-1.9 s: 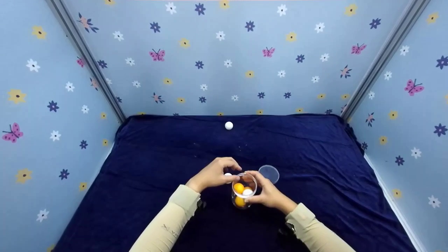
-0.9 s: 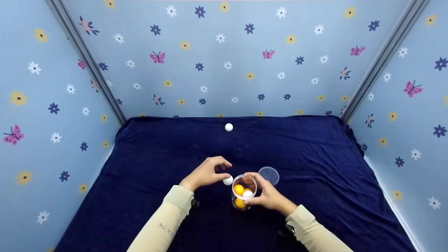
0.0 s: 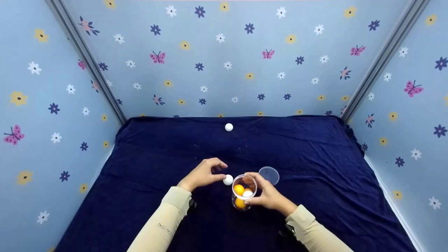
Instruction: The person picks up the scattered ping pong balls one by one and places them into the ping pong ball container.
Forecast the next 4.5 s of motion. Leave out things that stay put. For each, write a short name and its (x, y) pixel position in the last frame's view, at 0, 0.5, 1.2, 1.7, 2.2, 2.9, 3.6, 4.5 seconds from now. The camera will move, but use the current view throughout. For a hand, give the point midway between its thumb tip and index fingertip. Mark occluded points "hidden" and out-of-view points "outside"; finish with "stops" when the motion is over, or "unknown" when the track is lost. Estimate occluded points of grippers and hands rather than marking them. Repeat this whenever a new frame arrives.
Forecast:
white ping pong ball: (228, 180) (228, 180) (228, 180) (228, 180) (228, 180) (228, 179) (228, 178) (227, 170)

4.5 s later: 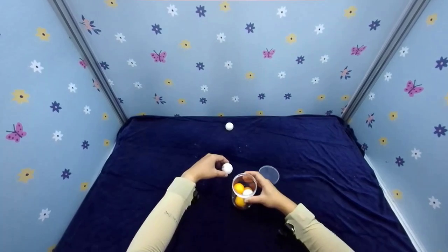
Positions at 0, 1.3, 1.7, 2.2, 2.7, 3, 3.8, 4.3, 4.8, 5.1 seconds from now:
white ping pong ball: (227, 168) (233, 166) (235, 168) (238, 172) (239, 178) (240, 180) (240, 181) (241, 182) (241, 182) (240, 187)
left hand: (223, 167) (230, 165) (231, 166) (234, 172) (236, 177) stops

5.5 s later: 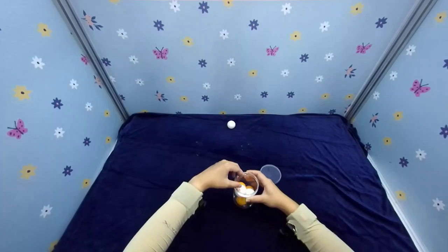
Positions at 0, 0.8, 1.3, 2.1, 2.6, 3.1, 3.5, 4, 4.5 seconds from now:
left hand: (237, 178) (238, 174) (236, 169) (232, 162) (230, 158) (230, 153) (230, 148) (229, 142) (231, 136)

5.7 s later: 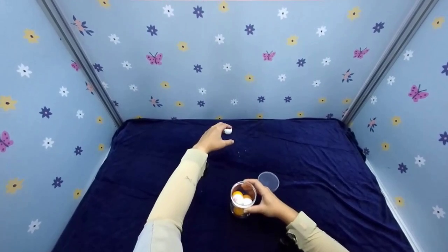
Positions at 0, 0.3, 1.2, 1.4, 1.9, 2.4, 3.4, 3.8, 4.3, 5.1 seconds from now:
white ping pong ball: (228, 130) (228, 130) (228, 130) (228, 130) (228, 130) (228, 130) (228, 130) (228, 130) (228, 133) (226, 139)

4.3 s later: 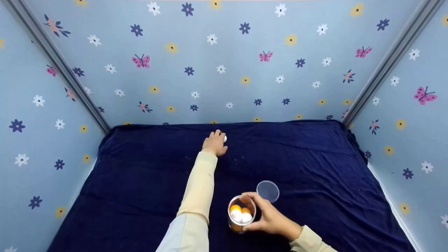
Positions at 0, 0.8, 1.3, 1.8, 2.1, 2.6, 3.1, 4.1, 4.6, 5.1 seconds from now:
white ping pong ball: (224, 139) (222, 146) (225, 148) (227, 154) (227, 156) (229, 166) (234, 179) (242, 207) stops
left hand: (222, 137) (218, 142) (221, 145) (224, 151) (224, 154) (226, 164) (231, 177) (237, 204) stops

